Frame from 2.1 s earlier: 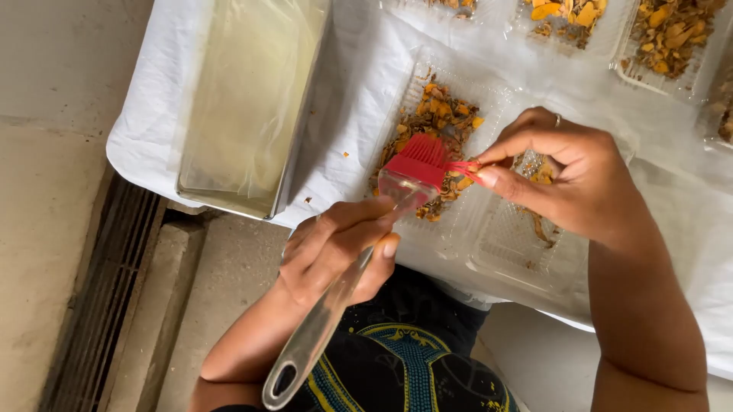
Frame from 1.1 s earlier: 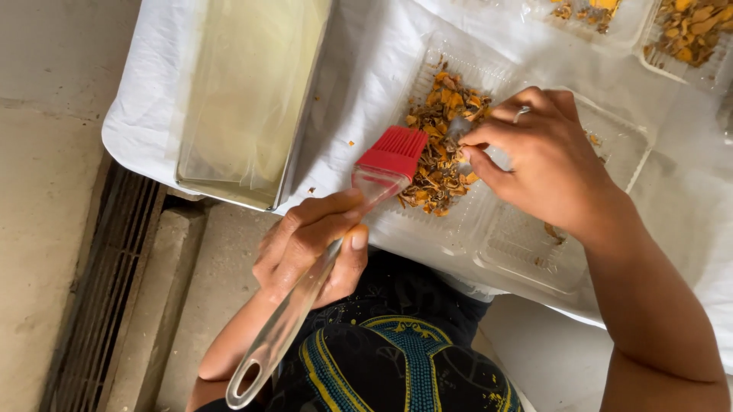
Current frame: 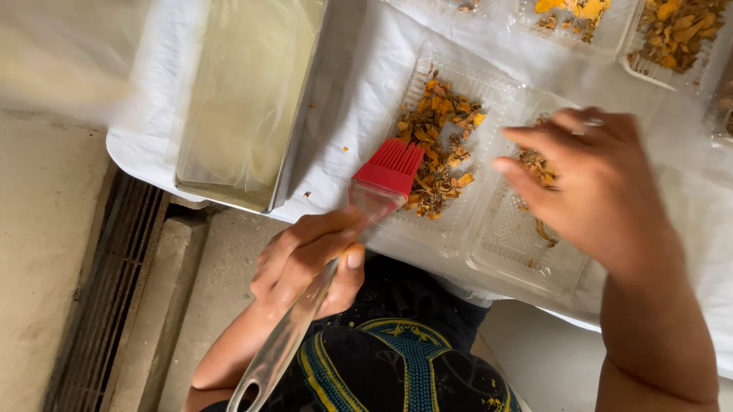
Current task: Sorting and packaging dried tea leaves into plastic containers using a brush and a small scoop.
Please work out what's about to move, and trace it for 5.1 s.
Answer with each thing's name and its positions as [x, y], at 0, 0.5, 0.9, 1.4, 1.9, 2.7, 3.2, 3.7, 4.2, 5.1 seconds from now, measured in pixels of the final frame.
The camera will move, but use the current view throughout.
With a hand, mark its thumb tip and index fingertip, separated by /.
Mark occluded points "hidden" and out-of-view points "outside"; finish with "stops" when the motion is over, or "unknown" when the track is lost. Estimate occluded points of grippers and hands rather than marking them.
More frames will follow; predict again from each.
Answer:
red silicone brush with clear handle: [331, 265] [339, 275] [350, 280] [398, 278] [360, 260] [345, 256] [394, 263] [344, 260] [327, 267] [369, 282]
pinch of dried orange pieces: hidden hidden [480, 163] [499, 166] hidden hidden hidden hidden hidden hidden
pinch of dried orange pieces: hidden hidden hidden hidden hidden [455, 137] [496, 145] [554, 189] hidden hidden
left hand: [355, 251]/[349, 234] [366, 262]/[359, 244] [373, 278]/[366, 258] [426, 266]/[424, 248] [383, 250]/[379, 236] [368, 245]/[364, 230] [419, 257]/[412, 236] [373, 243]/[365, 229] [352, 252]/[348, 236] [392, 273]/[389, 252]
right hand: [500, 161]/[510, 136] [453, 181]/[450, 168] [492, 170]/[488, 151] [512, 173]/[501, 155] [570, 196]/[569, 163] [459, 145]/[450, 127] [499, 162]/[490, 142] [565, 214]/[556, 184] [415, 204]/[419, 138] [485, 171]/[477, 147]

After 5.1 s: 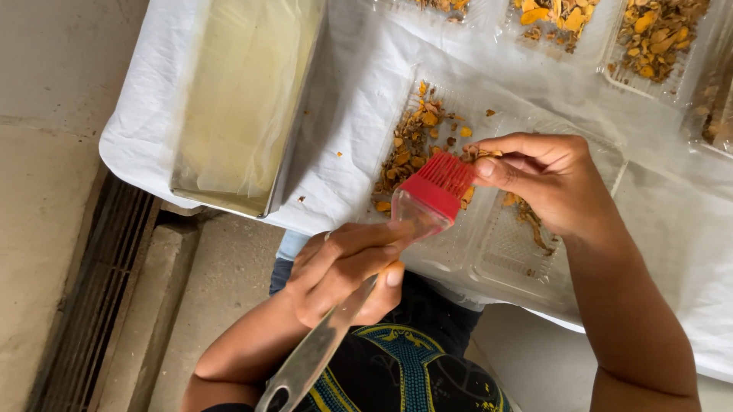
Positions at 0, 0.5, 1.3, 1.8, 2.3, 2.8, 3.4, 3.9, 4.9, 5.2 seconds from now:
red silicone brush with clear handle: [373, 277] [356, 264] [332, 259] [382, 265] [376, 259] [396, 264] [393, 264] [346, 262] [306, 276] [304, 274]
pinch of dried orange pieces: [480, 153] [551, 183] hidden hidden hidden hidden hidden hidden hidden hidden
pinch of dried orange pieces: hidden hidden [431, 178] [477, 164] [469, 168] [467, 163] [477, 160] [546, 189] hidden hidden
left hand: [396, 268]/[392, 248] [381, 245]/[380, 232] [355, 243]/[351, 229] [408, 248]/[407, 236] [400, 245]/[401, 237] [424, 246]/[418, 235] [419, 246]/[416, 237] [371, 242]/[369, 228] [329, 262]/[325, 247] [328, 264]/[324, 248]
right hand: [482, 172]/[474, 149] [564, 198]/[556, 173] [458, 186]/[443, 182] [480, 175]/[469, 161] [479, 179]/[463, 165] [472, 176]/[457, 158] [483, 170]/[469, 153] [564, 206]/[549, 175] [416, 160]/[409, 133] [448, 190]/[450, 170]

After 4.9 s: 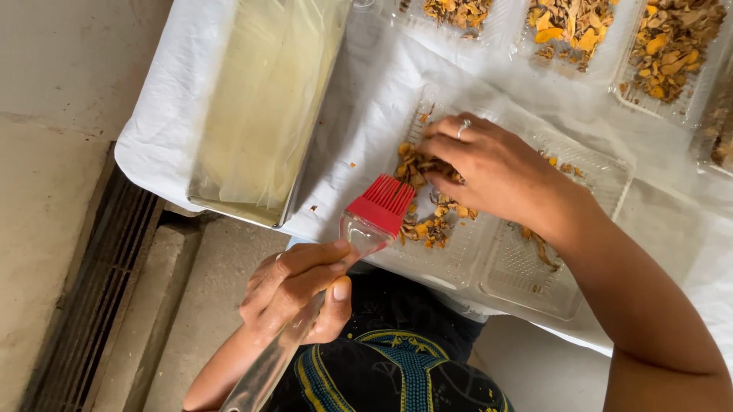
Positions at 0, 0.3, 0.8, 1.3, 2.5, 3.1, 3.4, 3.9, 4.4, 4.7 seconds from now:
red silicone brush with clear handle: [320, 295] [318, 293] [359, 255] [350, 272] [389, 295] [327, 291] [332, 288] [372, 288] [409, 284] [363, 279]
pinch of dried orange pieces: hidden hidden hidden hidden hidden hidden [434, 181] [470, 172] [485, 175] [571, 197]
left hand: [342, 281]/[338, 266] [341, 284]/[337, 267] [381, 240]/[378, 234] [375, 253]/[371, 242] [416, 283]/[413, 267] [351, 279]/[348, 260] [357, 274]/[353, 256] [394, 277]/[394, 264] [434, 273]/[430, 259] [387, 264]/[380, 253]
right hand: [426, 176]/[420, 149] [458, 208]/[461, 188] [447, 186]/[445, 132] [460, 188]/[460, 152] [512, 205]/[505, 178] [451, 217]/[448, 156] [442, 188]/[433, 169] [493, 180]/[481, 166] [501, 181]/[491, 165] [589, 210]/[584, 187]

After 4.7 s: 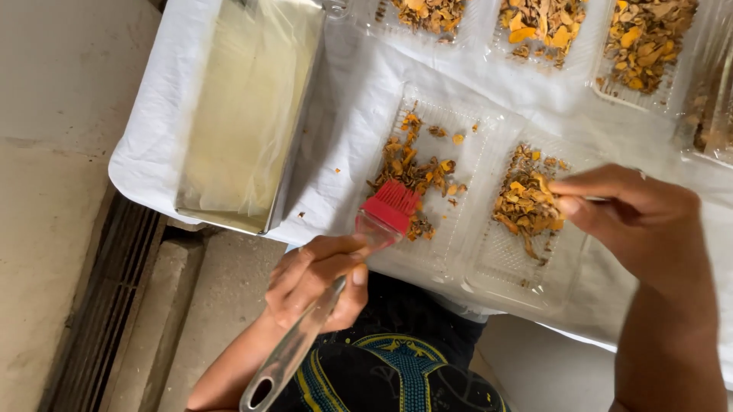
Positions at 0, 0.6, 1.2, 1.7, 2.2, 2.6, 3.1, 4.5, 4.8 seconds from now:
red silicone brush with clear handle: [339, 284] [307, 300] [303, 295] [306, 298] [364, 286] [381, 297] [329, 293] [365, 302] [361, 293]
pinch of dried orange pieces: hidden hidden hidden [428, 190] [473, 183] [476, 175] hidden hidden hidden
pinch of dried orange pieces: hidden hidden hidden hidden hidden hidden hidden [476, 182] [508, 195]
left hand: [362, 268]/[355, 257] [313, 315]/[307, 300] [311, 297]/[310, 283] [322, 292]/[320, 278] [387, 282]/[385, 265] [411, 284]/[405, 273] [355, 277]/[353, 261] [387, 298]/[383, 281] [386, 280]/[384, 265]
right hand: [565, 206]/[559, 183] [401, 238]/[400, 135] [436, 209]/[432, 179] [436, 204]/[433, 186] [486, 205]/[474, 181] [492, 201]/[482, 177] [533, 229]/[543, 188] [487, 194]/[481, 167] [518, 208]/[509, 186]

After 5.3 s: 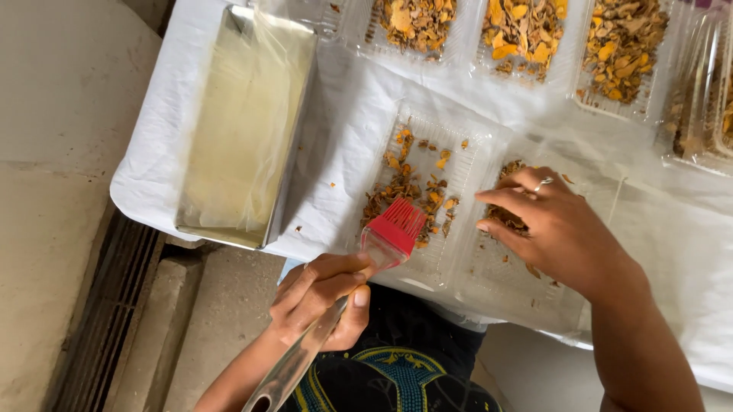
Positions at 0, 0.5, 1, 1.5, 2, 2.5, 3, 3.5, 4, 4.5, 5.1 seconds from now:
red silicone brush with clear handle: [339, 302] [318, 315] [296, 309] [286, 306] [290, 315] [298, 312] [314, 305] [328, 305] [375, 290] [349, 284] [328, 281]
pinch of dried orange pieces: hidden hidden hidden hidden hidden hidden hidden [431, 191] [464, 173] [526, 192] hidden
left hand: [362, 291]/[363, 276] [334, 317]/[333, 300] [299, 325]/[296, 310] [290, 317]/[286, 305] [295, 325]/[291, 311] [307, 320]/[305, 306] [323, 307]/[323, 294] [346, 296]/[343, 283] [399, 279]/[396, 262] [372, 271]/[370, 254] [350, 268]/[349, 260]
right hand: [485, 228]/[478, 201] [431, 168]/[418, 127] [419, 169]/[400, 141] [402, 181]/[378, 168] [400, 227]/[387, 218] [400, 245]/[387, 183] [434, 214]/[426, 177] [434, 200]/[442, 198] [478, 187]/[466, 171] [540, 200]/[528, 186] [453, 200]/[463, 152]

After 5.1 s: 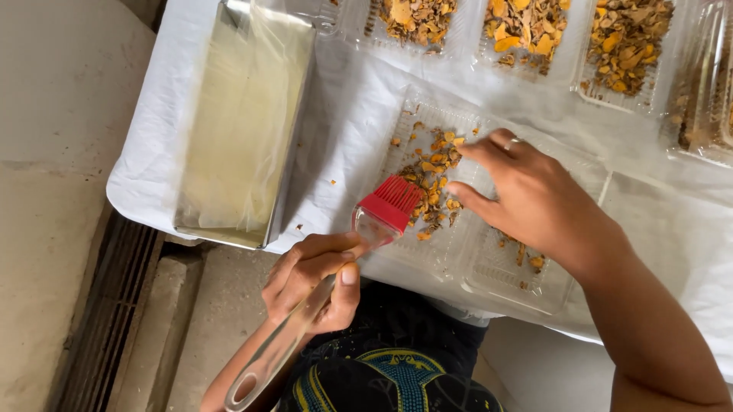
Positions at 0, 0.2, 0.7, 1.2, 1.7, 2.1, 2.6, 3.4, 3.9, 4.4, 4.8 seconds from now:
red silicone brush with clear handle: [328, 282] [326, 269] [320, 280] [312, 286] [360, 296] [362, 283] [328, 292] [369, 267] [273, 291] [280, 289] [307, 281]
pinch of dried orange pieces: hidden hidden hidden [426, 191] [467, 178] [511, 192] hidden hidden hidden hidden hidden
pinch of dried orange pieces: hidden hidden hidden hidden hidden hidden hidden hidden hidden [412, 193] [440, 188]
left hand: [349, 268]/[348, 259] [347, 252]/[347, 246] [344, 262]/[342, 255] [337, 267]/[341, 263] [385, 282]/[382, 265] [384, 267]/[382, 258] [356, 275]/[354, 264] [384, 259]/[395, 261] [296, 273]/[303, 267] [317, 271]/[326, 265] [342, 265]/[348, 261]
right hand: [454, 196]/[463, 146] [411, 237]/[436, 136] [427, 214]/[413, 186] [436, 194]/[426, 190] [478, 183]/[475, 168] [524, 197]/[515, 189] [481, 229]/[477, 197] [479, 197]/[458, 182] [405, 211]/[405, 157] [422, 199]/[418, 185] [454, 195]/[442, 181]

